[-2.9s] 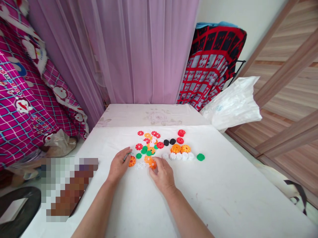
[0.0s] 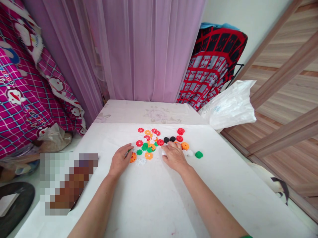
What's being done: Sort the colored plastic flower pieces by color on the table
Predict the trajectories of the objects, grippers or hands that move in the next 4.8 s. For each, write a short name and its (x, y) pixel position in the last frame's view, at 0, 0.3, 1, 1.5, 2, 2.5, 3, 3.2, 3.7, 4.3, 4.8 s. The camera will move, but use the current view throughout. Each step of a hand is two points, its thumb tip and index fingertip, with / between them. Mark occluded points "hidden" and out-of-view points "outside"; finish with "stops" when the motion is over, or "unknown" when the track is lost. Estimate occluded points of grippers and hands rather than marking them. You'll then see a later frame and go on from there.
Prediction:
orange plastic flower piece: (149, 155) (149, 155) (149, 155) (148, 158) (153, 155) (156, 153) (161, 149) hidden hidden hidden hidden
orange plastic flower piece: (152, 147) (152, 147) (152, 147) (152, 147) (152, 147) (152, 147) (152, 147) (152, 147) (152, 147) (153, 146) (162, 148)
left hand: (131, 151)/(134, 148) (131, 151)/(134, 148) (131, 151)/(134, 148) (131, 151)/(134, 148) (132, 151)/(134, 148) (132, 151)/(135, 148) (132, 151)/(135, 148) (132, 151)/(135, 148) (132, 151)/(135, 148) (131, 151)/(135, 148) (120, 146)/(123, 142)
right hand: (165, 155)/(161, 148) (165, 157)/(161, 150) (155, 159)/(157, 155) (147, 161)/(149, 160) (152, 156)/(155, 157) (154, 153)/(158, 153) (160, 148)/(162, 148) (154, 148)/(154, 145) (160, 145)/(159, 142) (153, 148)/(153, 143) (163, 150)/(162, 145)

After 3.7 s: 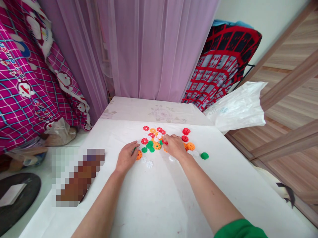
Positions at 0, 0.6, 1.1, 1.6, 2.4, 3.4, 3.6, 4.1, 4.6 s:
orange plastic flower piece: (158, 146) (158, 145) (168, 148) hidden hidden hidden hidden hidden hidden
orange plastic flower piece: (139, 155) (139, 155) (139, 155) (139, 155) (153, 148) (168, 147) stops
left hand: (137, 148)/(140, 146) (137, 149)/(140, 146) (126, 143)/(128, 139) (123, 143)/(127, 139) (126, 142)/(128, 138) (137, 150)/(135, 141) (138, 151)/(135, 142) (132, 149)/(135, 143) (129, 148)/(134, 143)
right hand: (165, 144)/(164, 140) (159, 147)/(158, 142) (168, 149)/(167, 144) (160, 149)/(159, 146) (153, 152)/(152, 143) (169, 150)/(167, 142) (172, 150)/(169, 144) (171, 152)/(169, 150) (170, 148)/(169, 148)

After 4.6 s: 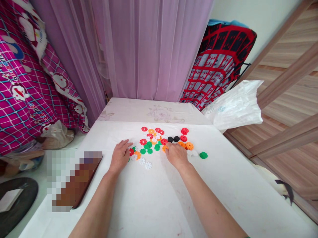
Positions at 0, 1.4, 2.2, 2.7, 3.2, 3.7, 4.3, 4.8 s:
red plastic flower piece: hidden hidden hidden hidden (161, 141) (160, 133) (184, 131) (184, 131)
right hand: (168, 149)/(168, 149) (163, 149)/(164, 137) (167, 145)/(167, 144) (164, 142)/(163, 138) (162, 145)/(160, 140) (158, 138)/(158, 129) (184, 138)/(185, 131) (185, 137)/(185, 132)

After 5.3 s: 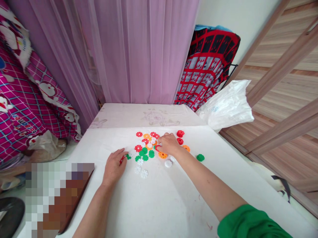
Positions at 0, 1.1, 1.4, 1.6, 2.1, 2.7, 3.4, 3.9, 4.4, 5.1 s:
red plastic flower piece: (158, 148) (180, 137) (180, 137) (180, 141) stops
red plastic flower piece: (122, 159) (122, 159) (121, 160) (121, 160) hidden hidden (133, 160) (133, 162) (150, 162) (184, 135)
left hand: (125, 157)/(128, 153) (125, 157)/(128, 153) (125, 157)/(128, 153) (125, 157)/(128, 153) (132, 160)/(129, 150) (144, 164)/(145, 156) (129, 159)/(131, 155) (132, 161)/(131, 161) (150, 157)/(145, 159) (120, 156)/(119, 151)
right hand: (159, 147)/(159, 145) (179, 141)/(180, 136) (179, 140)/(180, 136) (182, 138)/(181, 137) (169, 162)/(164, 163) (163, 172)/(158, 172) (162, 174)/(156, 175) (161, 175)/(156, 176) (154, 166)/(152, 167) (188, 135)/(187, 138)

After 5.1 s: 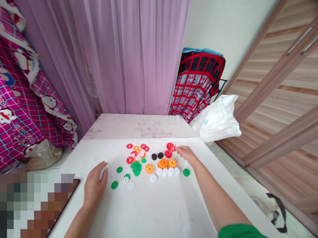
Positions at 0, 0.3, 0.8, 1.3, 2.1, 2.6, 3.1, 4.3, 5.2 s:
reddish-brown smartphone: (49, 212) (49, 212) (49, 212) (49, 212) (49, 212) (56, 206) (55, 205) (78, 199) (57, 201)
red plastic flower piece: (173, 148) (169, 154) stops
left hand: (107, 169)/(107, 163) (107, 169)/(107, 163) (107, 170)/(108, 164) (108, 171)/(109, 165) (105, 178)/(109, 173) (63, 210)/(51, 201) (51, 219)/(46, 205) (75, 209)/(67, 195) (110, 171)/(112, 165)
right hand: (177, 148)/(176, 151) (173, 152)/(172, 155) (172, 152)/(168, 150) (170, 154)/(166, 156) (144, 200)/(134, 205) (145, 197)/(137, 201) stops

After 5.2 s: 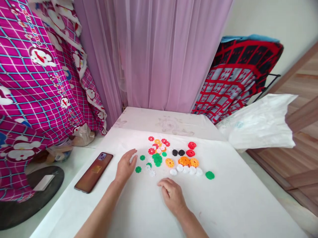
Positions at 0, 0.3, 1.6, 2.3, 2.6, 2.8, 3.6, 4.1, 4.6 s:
red plastic flower piece: (151, 139) (151, 139) (175, 137) (192, 145) stops
red plastic flower piece: (167, 143) (167, 143) (167, 143) (167, 143) (167, 143) (167, 143) (167, 143) (167, 143) (193, 148)
left hand: (135, 157)/(136, 152) (133, 150)/(134, 147) stops
right hand: (166, 188)/(158, 188) (171, 180)/(162, 180) (173, 140)/(176, 131) (191, 154)/(193, 145) (193, 150)/(192, 145) (184, 144)/(181, 142) (174, 144)/(173, 141) (166, 147)/(167, 143) (193, 151)/(192, 147)

